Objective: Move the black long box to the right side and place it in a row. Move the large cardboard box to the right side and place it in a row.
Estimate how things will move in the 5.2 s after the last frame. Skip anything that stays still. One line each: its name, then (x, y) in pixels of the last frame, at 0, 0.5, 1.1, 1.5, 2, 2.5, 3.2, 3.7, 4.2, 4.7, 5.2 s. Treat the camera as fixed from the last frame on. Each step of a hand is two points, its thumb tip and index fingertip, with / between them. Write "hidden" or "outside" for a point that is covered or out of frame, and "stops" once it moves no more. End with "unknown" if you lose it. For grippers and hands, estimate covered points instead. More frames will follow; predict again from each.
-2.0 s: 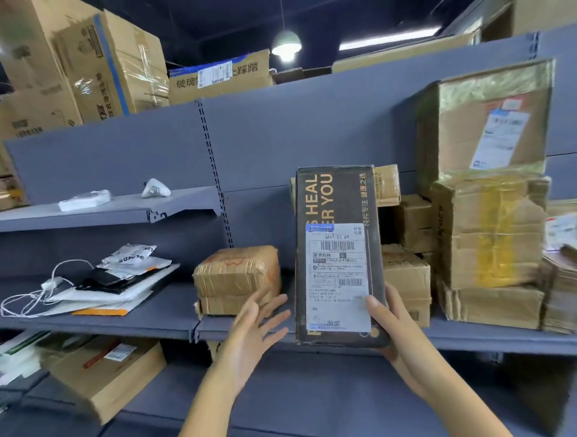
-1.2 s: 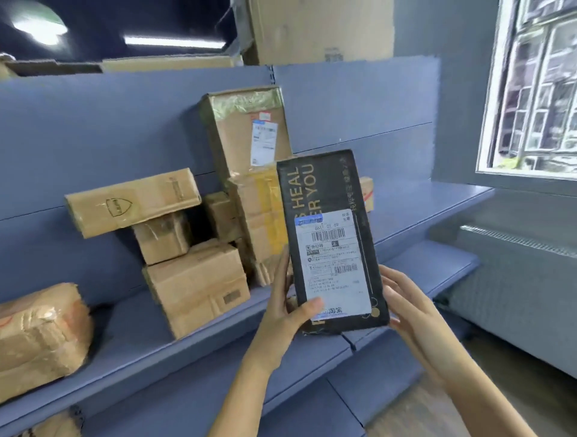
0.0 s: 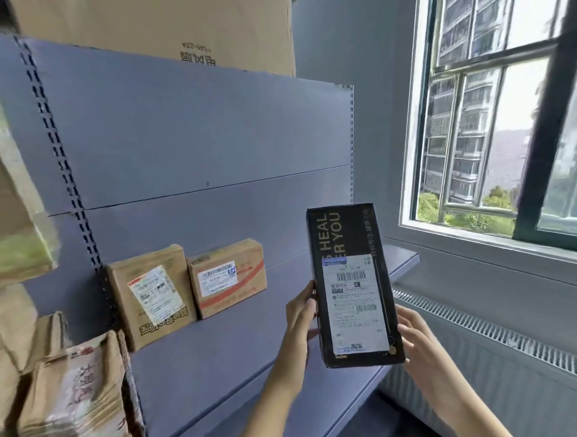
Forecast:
black long box with gold lettering: (354, 285) (309, 270) (314, 269) (317, 256) (307, 254) (280, 245) (274, 243) (278, 241) (278, 253) (278, 253) hidden
left hand: (320, 303)/(325, 280) (289, 278)/(290, 271) (318, 277)/(304, 277) (316, 272)/(306, 267) (307, 268)/(304, 265) (284, 257)/(281, 257) (285, 259)/(270, 262) (282, 263)/(270, 267) (253, 259)/(256, 259) (131, 340)/(136, 336) unknown
right hand: (401, 333)/(381, 304) (333, 293)/(328, 281) (342, 291)/(333, 278) (342, 275)/(337, 263) (330, 276)/(324, 264) (310, 271)/(300, 259) (305, 272)/(296, 256) (302, 265)/(296, 256) (283, 255)/(277, 254) (168, 340)/(159, 348) unknown

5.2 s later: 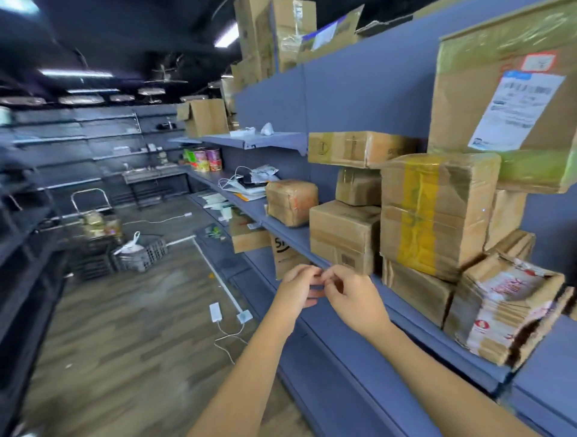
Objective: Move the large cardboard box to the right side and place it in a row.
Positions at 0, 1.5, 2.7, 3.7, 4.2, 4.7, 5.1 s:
large square cardboard box with handling symbols: (359, 149) (359, 149) (322, 80) (274, 147) (283, 161) (301, 161) (328, 182)
left hand: (316, 269)/(326, 272) (297, 183)/(302, 180) (298, 169)/(299, 167) (238, 154)/(255, 143) (244, 160)/(264, 158) (256, 169)/(279, 170) (269, 175)/(301, 184)
right hand: (330, 284)/(321, 287) (295, 180)/(292, 180) (300, 111)/(302, 70) (263, 135)/(306, 116) (272, 152)/(305, 136) (278, 180)/(308, 161) (274, 203)/(324, 186)

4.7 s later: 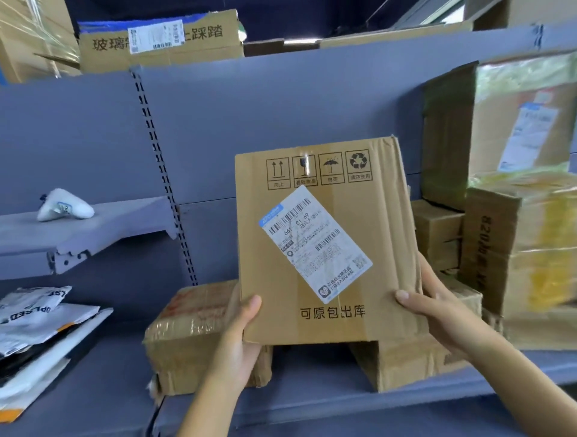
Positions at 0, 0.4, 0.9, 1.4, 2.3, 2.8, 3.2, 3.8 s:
large square cardboard box with handling symbols: (328, 241) (576, 253) outside outside outside outside outside outside
left hand: (271, 309)/(269, 280) (483, 299)/(453, 281) outside outside outside outside outside outside
right hand: (395, 301)/(395, 234) outside unknown

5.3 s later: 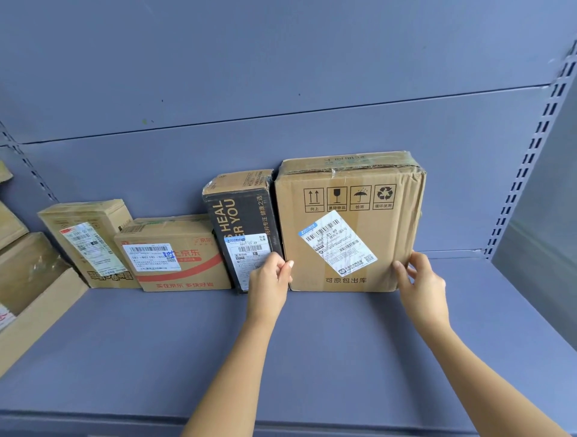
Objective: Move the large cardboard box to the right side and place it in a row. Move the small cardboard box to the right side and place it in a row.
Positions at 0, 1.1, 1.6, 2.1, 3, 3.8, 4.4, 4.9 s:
left hand: (288, 261)/(282, 275) (178, 335)/(151, 297) outside unknown
right hand: (398, 263)/(401, 256) (268, 325)/(264, 300) outside outside outside outside outside outside

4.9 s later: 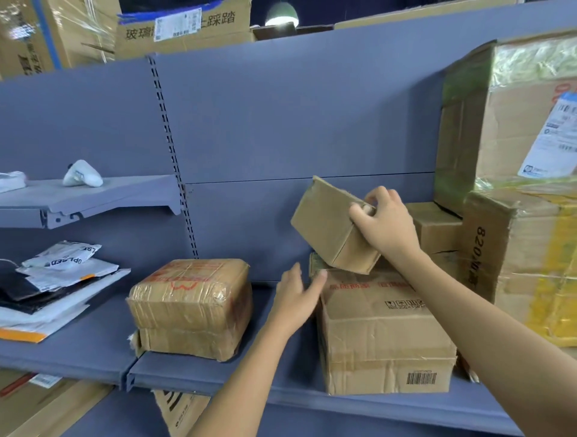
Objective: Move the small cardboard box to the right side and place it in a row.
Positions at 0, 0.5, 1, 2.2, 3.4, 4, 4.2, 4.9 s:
small cardboard box with yellow-marked white label: (336, 225) (344, 223) (356, 230) (382, 208) outside hidden hidden hidden
left hand: (324, 268)/(299, 259) (329, 236)/(339, 233) (288, 223)/(302, 221) (289, 235)/(284, 232) outside unknown
right hand: (354, 203)/(364, 200) (385, 243)/(354, 238) (417, 221)/(380, 235) (403, 254)/(400, 211) unknown

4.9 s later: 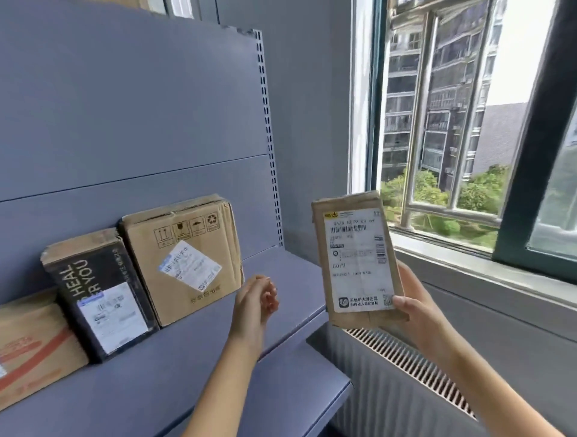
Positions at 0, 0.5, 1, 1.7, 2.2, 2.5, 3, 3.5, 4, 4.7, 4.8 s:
small cardboard box with yellow-marked white label: (358, 259) (327, 255) (292, 275) (290, 288) (262, 268) (251, 258) (248, 254) (248, 251) (247, 259) stops
left hand: (268, 277)/(270, 284) (277, 275)/(281, 277) (259, 283)/(272, 276) (291, 289)/(305, 279) (263, 269)/(275, 257) (252, 260)/(254, 258) (258, 261)/(246, 261) (264, 267)/(263, 257) (261, 265)/(261, 260) (136, 382)/(76, 398) outside
right hand: (384, 303)/(374, 254) (359, 265)/(343, 244) (323, 274)/(308, 257) (344, 266)/(316, 258) (293, 256)/(278, 254) (281, 250)/(267, 243) (277, 260)/(268, 240) (272, 272)/(265, 263) (278, 272)/(268, 264) (178, 351)/(164, 320) (142, 391)/(128, 348)

